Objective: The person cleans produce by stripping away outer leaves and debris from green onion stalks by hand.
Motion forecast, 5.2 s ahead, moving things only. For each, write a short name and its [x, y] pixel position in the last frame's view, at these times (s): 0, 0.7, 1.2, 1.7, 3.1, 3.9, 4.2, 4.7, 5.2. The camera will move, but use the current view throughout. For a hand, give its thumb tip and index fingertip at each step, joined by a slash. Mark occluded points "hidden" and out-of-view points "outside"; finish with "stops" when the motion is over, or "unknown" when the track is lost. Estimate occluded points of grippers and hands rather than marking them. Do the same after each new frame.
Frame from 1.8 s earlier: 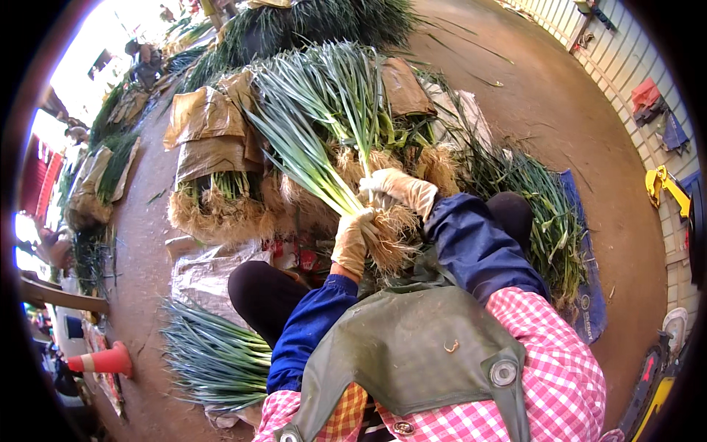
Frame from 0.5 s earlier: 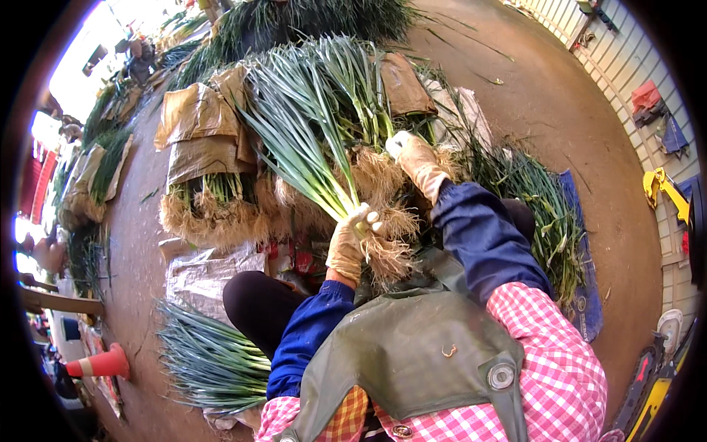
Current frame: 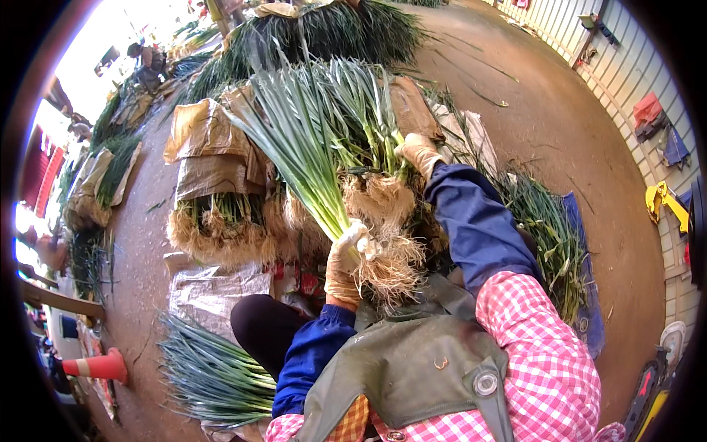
bunch of green onions: [318, 197] [321, 207] [324, 206] [325, 209] [318, 227] [320, 215] [297, 214] [322, 217] [315, 227]
green onion with roots: [399, 139] [344, 195] hidden hidden hidden hidden hidden hidden hidden
green onion leaf: hidden hidden hidden hidden hidden [358, 181] [415, 184] hidden hidden
left hand: [352, 229]/[358, 225] [358, 230]/[362, 226] [357, 224]/[370, 219] [357, 227]/[362, 214] [370, 270]/[368, 255] [367, 247]/[374, 238] [345, 241]/[348, 241] [361, 246]/[366, 241] [371, 255]/[376, 253]
right hand: [398, 149]/[409, 145] [351, 213]/[353, 191] [370, 238]/[368, 232] [514, 213]/[515, 209] [328, 200]/[338, 200] [370, 210]/[373, 226] [470, 223]/[476, 244] [415, 196]/[410, 192] [374, 146]/[381, 148]

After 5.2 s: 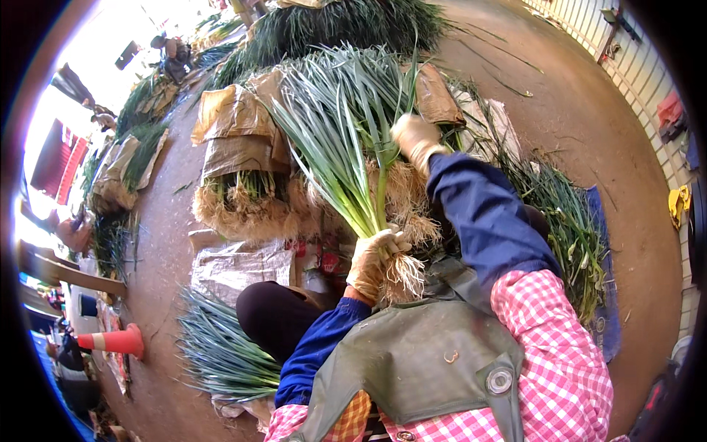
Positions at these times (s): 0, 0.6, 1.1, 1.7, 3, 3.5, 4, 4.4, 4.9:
bunch of green onions: [351, 193] [360, 191] [334, 177] [337, 181] [349, 176] [357, 182] [356, 183] [359, 187] [357, 191]
green onion with roots: hidden hidden hidden [434, 156] [445, 146] [411, 169] hidden hidden hidden
loose green onion leaves: hidden hidden hidden hidden hidden hidden [397, 202] [440, 152] [424, 187]
left hand: [403, 225]/[409, 224] [389, 226]/[393, 222] [363, 250]/[368, 239] [358, 214]/[365, 199] [381, 206]/[394, 200] [404, 209]/[417, 211] [401, 220]/[401, 208] [394, 208]/[408, 202] [392, 210]/[407, 204]
right hand: [415, 123]/[422, 126] [413, 163]/[410, 182] [467, 33]/[459, 38] [392, 235]/[374, 231] [432, 132]/[428, 139] [405, 140]/[409, 143] [430, 215]/[429, 240] [434, 154]/[424, 157] [413, 203]/[411, 203]

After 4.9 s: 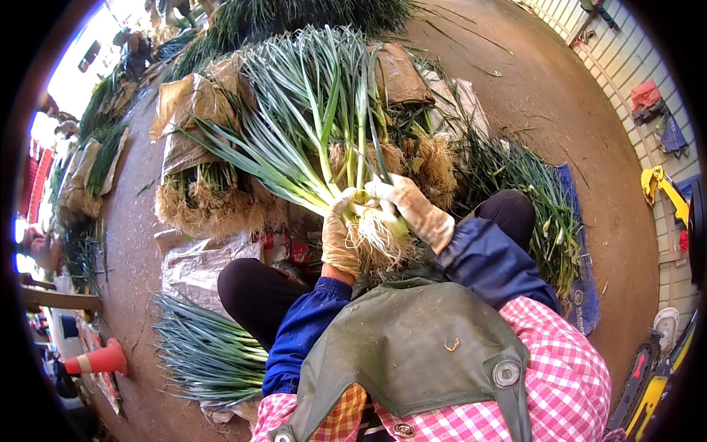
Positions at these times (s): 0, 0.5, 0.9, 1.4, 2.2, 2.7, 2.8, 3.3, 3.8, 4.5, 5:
bunch of green onions: [313, 182] [321, 180] [317, 177] [324, 177] [315, 181] [311, 179] [309, 178] [311, 181] [309, 183] [316, 182] [327, 182]
loose green onion leaves: [383, 171] [562, 220] hidden hidden hidden hidden hidden hidden hidden hidden hidden
loose green onion leaves: hidden hidden hidden hidden [386, 146] [402, 139] [379, 143] [364, 114] [389, 160] [373, 178] [394, 192]
left hand: [351, 198]/[366, 191] [357, 194]/[371, 188] [372, 201]/[376, 191] [348, 196]/[369, 186] [357, 193]/[375, 191] [345, 198]/[355, 187] [341, 201]/[350, 186] [357, 209]/[363, 203] [340, 203]/[350, 198] [342, 204]/[351, 194] [328, 209]/[342, 196]
right hand: [372, 189]/[371, 189] [555, 191]/[560, 190] [369, 169]/[364, 174] [369, 176]/[366, 170] [384, 157]/[377, 162] [401, 142]/[387, 154] [375, 133]/[356, 147] [333, 131]/[342, 126] [391, 164]/[403, 185] [359, 204]/[360, 206] [378, 203]/[373, 205]

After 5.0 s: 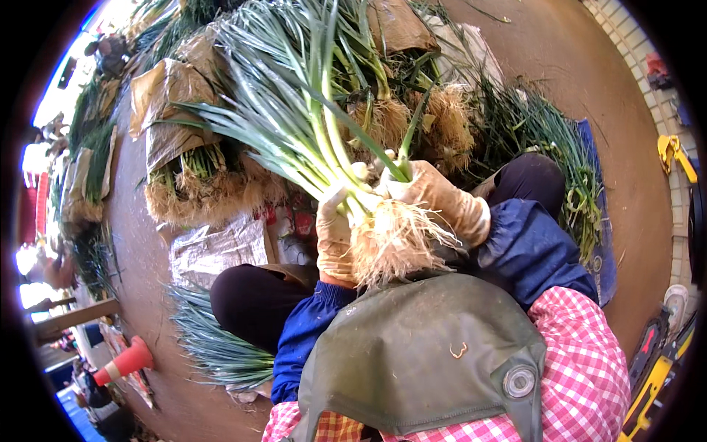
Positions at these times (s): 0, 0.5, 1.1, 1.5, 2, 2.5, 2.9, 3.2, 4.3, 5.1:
bunch of green onions: [317, 160] [307, 169] [304, 162] [299, 147] [295, 150] [309, 149] [306, 145] [298, 143] [301, 157] [306, 158]
green onion with roots: hidden [385, 75] [385, 75] [374, 71] [391, 73] [445, 102] hidden hidden hidden hidden
green onion with roots: hidden hidden hidden hidden hidden [391, 116] [391, 116] [389, 89] [334, 118] [337, 128]
left hand: [322, 193]/[338, 174] [301, 210]/[327, 178] [330, 191]/[350, 174] [339, 187]/[352, 173] [338, 177]/[351, 163] [357, 172]/[363, 166] [353, 175]/[359, 166] [347, 172]/[370, 157] [333, 178]/[349, 166] [341, 174]/[366, 161]
right hand: [381, 182]/[375, 182] [583, 158]/[586, 143] [369, 191]/[369, 201] [374, 90]/[387, 86] [408, 98]/[404, 101] [482, 138]/[474, 139] [539, 126]/[541, 127] [378, 98]/[382, 97] [365, 136]/[360, 132] [587, 151]/[587, 147]

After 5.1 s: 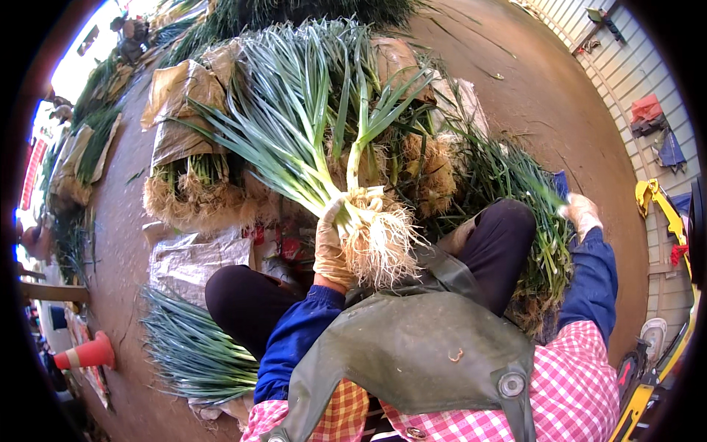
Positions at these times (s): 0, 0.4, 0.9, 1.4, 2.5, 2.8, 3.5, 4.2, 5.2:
green onion with roots: [357, 152] [361, 159] [363, 151] [360, 161] [355, 151] [352, 147] [357, 159] [338, 154] [347, 155]
left hand: [341, 198]/[364, 191] [338, 208]/[349, 202] [344, 209]/[355, 207] [346, 212]/[357, 208] [336, 215]/[349, 207] [342, 219]/[351, 212] [339, 218]/[351, 212] [351, 220]/[363, 216] [333, 215]/[350, 212]
right hand: [559, 196]/[559, 193] [358, 202]/[355, 202] [373, 202]/[371, 202] [371, 220]/[363, 213] [357, 127]/[335, 131] [360, 124]/[324, 145] [379, 241]/[383, 251] [343, 152]/[355, 166] [400, 265]/[413, 260]

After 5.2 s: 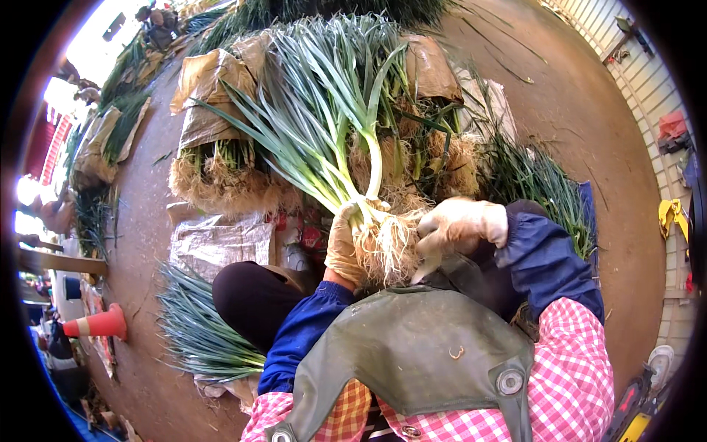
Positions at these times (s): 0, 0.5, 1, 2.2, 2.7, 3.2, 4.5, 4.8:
bunch of green onions: [329, 171] [334, 172] [329, 174] [349, 177] [346, 174] [343, 167] [317, 175] [263, 162]
left hand: [357, 204]/[374, 202] [357, 207]/[381, 196] [355, 208]/[375, 201] [383, 207]/[385, 196] [380, 209]/[392, 206] [377, 204]/[392, 207] [342, 230]/[344, 224] [253, 275]/[251, 256]
right hand: [418, 258]/[431, 255] [372, 166]/[367, 184] [363, 182]/[366, 195] [382, 208]/[376, 212] [379, 214]/[371, 216] [409, 236]/[408, 235] [336, 164]/[317, 172] [374, 123]/[358, 154]

